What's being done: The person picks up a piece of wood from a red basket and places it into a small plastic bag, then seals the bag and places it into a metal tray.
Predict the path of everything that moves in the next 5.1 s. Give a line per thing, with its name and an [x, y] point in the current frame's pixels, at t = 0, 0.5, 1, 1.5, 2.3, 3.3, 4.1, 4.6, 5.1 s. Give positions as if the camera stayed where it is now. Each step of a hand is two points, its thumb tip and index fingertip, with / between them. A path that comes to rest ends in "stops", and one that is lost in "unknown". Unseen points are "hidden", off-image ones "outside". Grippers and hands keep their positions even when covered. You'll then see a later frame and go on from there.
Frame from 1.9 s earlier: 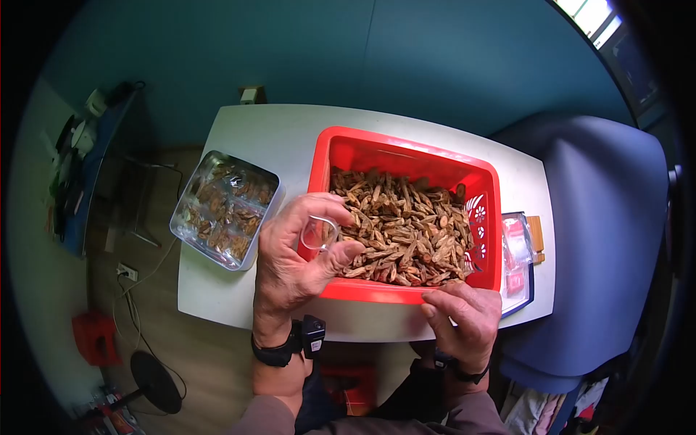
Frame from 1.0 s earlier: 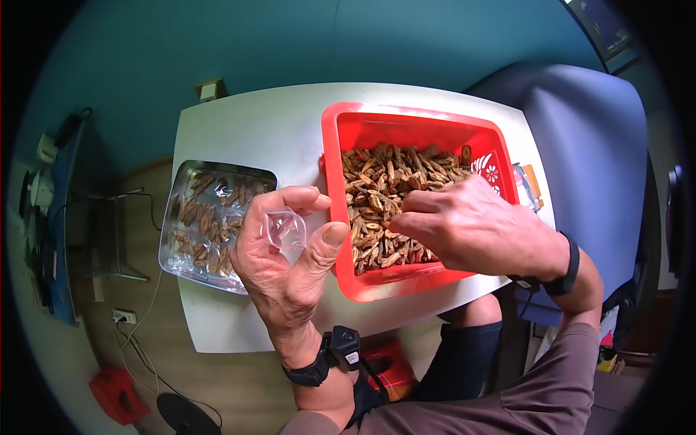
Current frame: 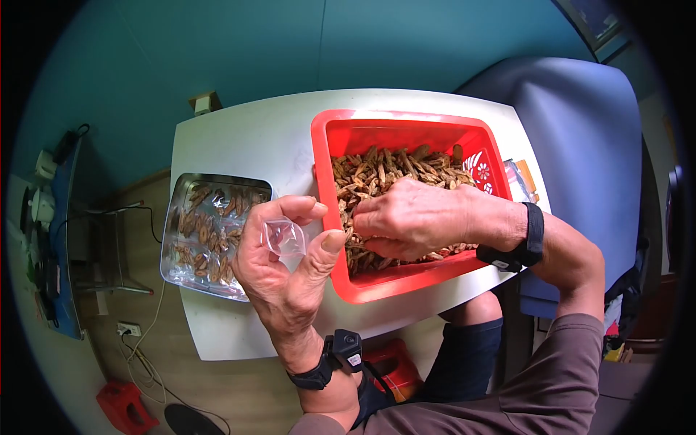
small clear plastic zip bag: [285, 239] [343, 245] [425, 243] [438, 245] [441, 249] [435, 252] [433, 259] [439, 265] [449, 249]
slender brown wood piece: hidden [449, 237] [494, 218] [462, 243] [457, 242] [436, 252] [429, 259] [434, 257] [439, 254]
left hand: [350, 235]/[307, 205] [410, 242]/[359, 210] [446, 248]/[437, 220] [446, 252]/[441, 224] [452, 256]/[448, 232] [466, 264]/[453, 245] [451, 267]/[439, 252] [445, 273]/[447, 253] [446, 268]/[454, 232]
right hand: [381, 243]/[378, 232] [468, 214]/[450, 222] [522, 209]/[513, 200] [471, 250]/[477, 229] [468, 245]/[472, 228] [471, 255]/[476, 232] [462, 260]/[457, 243] [454, 268]/[453, 248] [458, 249]/[465, 238]

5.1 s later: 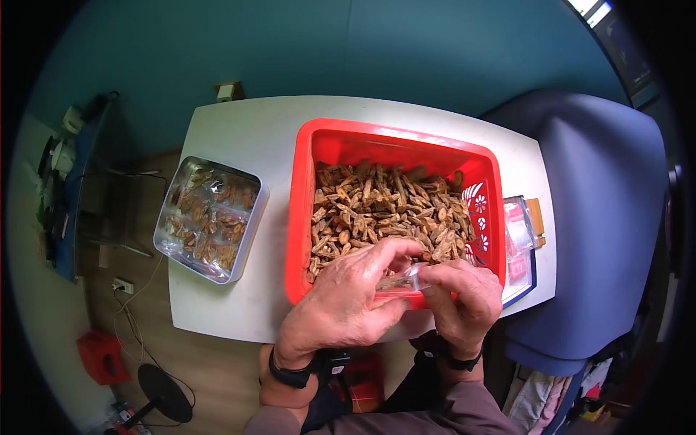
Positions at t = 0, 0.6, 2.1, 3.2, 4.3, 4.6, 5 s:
small clear plastic zip bag: [405, 279] [413, 261] [403, 285] [395, 280] [427, 258] [422, 269] [419, 270]
slender brown wood piece: [393, 283] [411, 262] hidden hidden [423, 265] [414, 275] [412, 276]
left hand: [399, 298]/[415, 263] [399, 271]/[406, 255] [406, 296]/[407, 289] [402, 287]/[401, 278] [390, 260]/[391, 259] [390, 266]/[391, 267] [393, 272]/[393, 269]
right hand: [414, 282]/[421, 272] [439, 268]/[443, 265] [415, 285]/[424, 285] [411, 285]/[417, 280] [456, 272]/[461, 268] [435, 278]/[443, 267] [426, 283]/[432, 265]

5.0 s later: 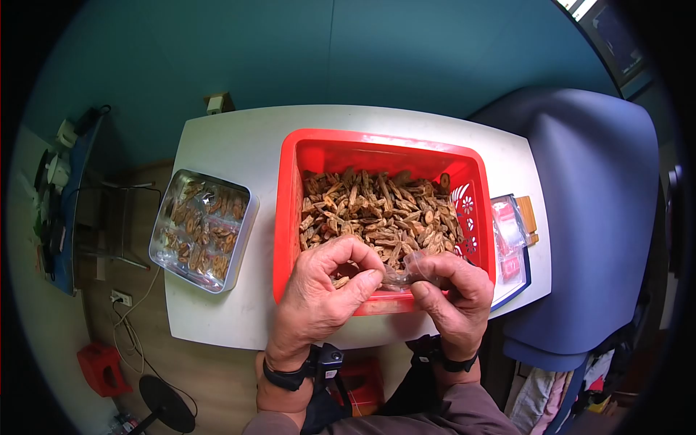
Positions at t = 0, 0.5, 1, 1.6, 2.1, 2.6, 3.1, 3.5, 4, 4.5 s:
small clear plastic zip bag: [403, 273] [397, 277] [396, 275] [402, 277] [440, 309] [441, 378] [405, 343] [406, 316] [457, 363] [454, 420]
slender brown wood piece: [397, 279] [391, 279] [391, 276] [395, 285] [414, 336] [433, 387] [402, 353] [401, 327] [446, 372] [430, 402]
left hand: [378, 276]/[377, 274] [376, 272]/[372, 272] [376, 265]/[375, 263] [383, 262]/[378, 257] [438, 317]/[438, 314] [427, 373]/[424, 379] [334, 316]/[393, 322] [403, 345]/[411, 318] [443, 383]/[448, 362] [448, 428]/[451, 412]
right hand: [411, 286]/[417, 268] [406, 286]/[408, 274] [410, 284]/[409, 275] [404, 295]/[407, 279] [453, 322]/[456, 312] [448, 388]/[451, 382] [443, 353]/[437, 342] [437, 322]/[431, 310] [488, 377]/[476, 363] [459, 425]/[455, 418]

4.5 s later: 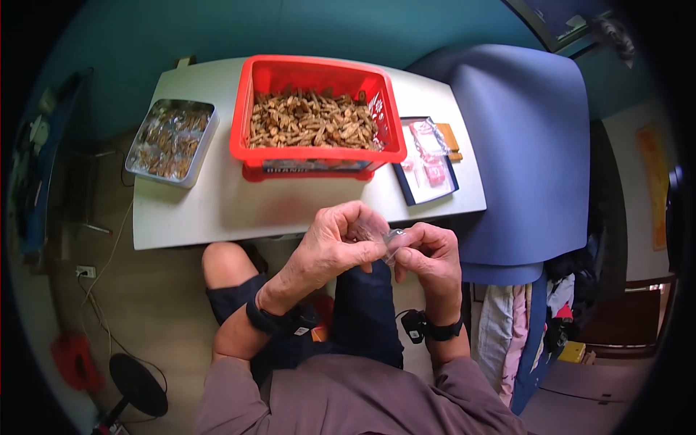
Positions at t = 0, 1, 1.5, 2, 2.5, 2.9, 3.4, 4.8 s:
small clear plastic zip bag: [389, 243] [356, 292] [361, 282] [357, 275] [363, 257] [362, 259] [378, 280] [386, 304]
slender brown wood piece: [358, 216] [353, 294] [355, 286] [352, 276] [355, 261] [358, 261] [368, 281] [382, 299]
left hand: [384, 245]/[383, 232] [357, 314]/[353, 315] [358, 311]/[358, 307] [357, 303]/[358, 288] [348, 288]/[350, 271] [348, 280]/[343, 270] [367, 305]/[360, 299] [362, 309]/[363, 306]
right hand: [397, 251]/[392, 246] [365, 310]/[364, 311] [364, 304]/[370, 302] [366, 298]/[366, 297] [361, 282]/[363, 281] [357, 281]/[360, 281] [384, 303]/[377, 296] [367, 320]/[371, 320]

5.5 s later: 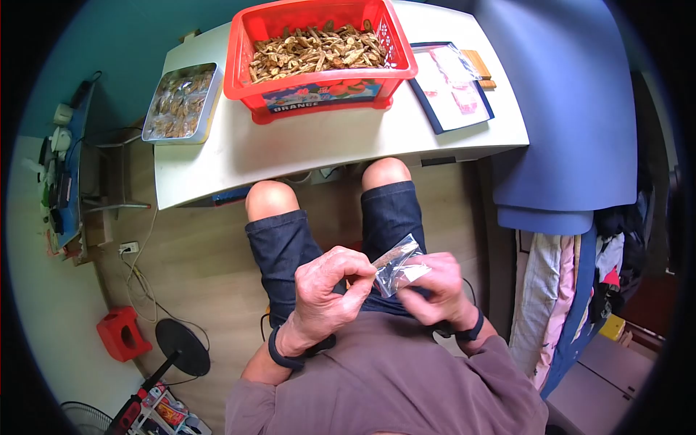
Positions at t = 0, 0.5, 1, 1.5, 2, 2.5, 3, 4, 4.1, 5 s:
small clear plastic zip bag: [399, 266] [381, 311] [383, 292] [385, 290] [388, 300] [378, 282] [369, 275] [368, 270] [369, 273] [373, 277]
slender brown wood piece: [394, 254] [379, 295] [379, 282] [378, 278] [381, 290] [380, 275] [369, 273] stops
left hand: [368, 273]/[368, 271] [367, 303]/[370, 297] [368, 287]/[369, 283] [363, 285]/[367, 278] [361, 299]/[373, 290] [358, 293]/[353, 283] [361, 283]/[356, 279] [355, 270]/[356, 266] [352, 270]/[354, 264] [359, 277]/[363, 266]
right hand: [401, 288]/[402, 283] [388, 298]/[388, 288] [389, 280]/[392, 275] [390, 276]/[391, 275] [389, 285]/[390, 288] [389, 270]/[387, 266] [378, 272]/[379, 262] [380, 271]/[385, 265] [380, 268]/[385, 264] [379, 273]/[379, 265]

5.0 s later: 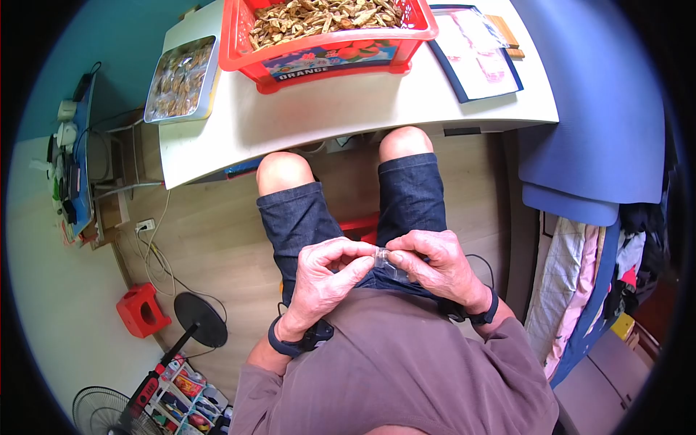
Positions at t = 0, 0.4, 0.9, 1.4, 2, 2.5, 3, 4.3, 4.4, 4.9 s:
small clear plastic zip bag: [386, 262] [388, 254] [384, 248] [387, 248] [389, 249] [393, 263] [392, 271] [384, 241] [386, 236] [400, 199]
slender brown wood piece: [383, 254] [381, 249] [381, 245] [384, 243] [386, 243] [389, 257] [388, 262] [297, 48] [306, 3] hidden
left hand: [371, 261]/[375, 249] [371, 259]/[372, 244] [365, 251]/[372, 243] [366, 251]/[370, 248] [363, 247]/[368, 245] [364, 260]/[369, 256] [370, 269]/[372, 260] [269, 56]/[271, 48] [286, 6]/[286, 5] [287, 8]/outside
right hand: [392, 258]/[393, 249] [395, 252]/[393, 245] [395, 248]/[395, 237] [398, 250]/[405, 243] [399, 249]/[412, 248] [406, 263]/[410, 260] [406, 266]/[406, 262] [405, 240]/[400, 231] [406, 234]/[401, 225] [419, 197]/[416, 188]

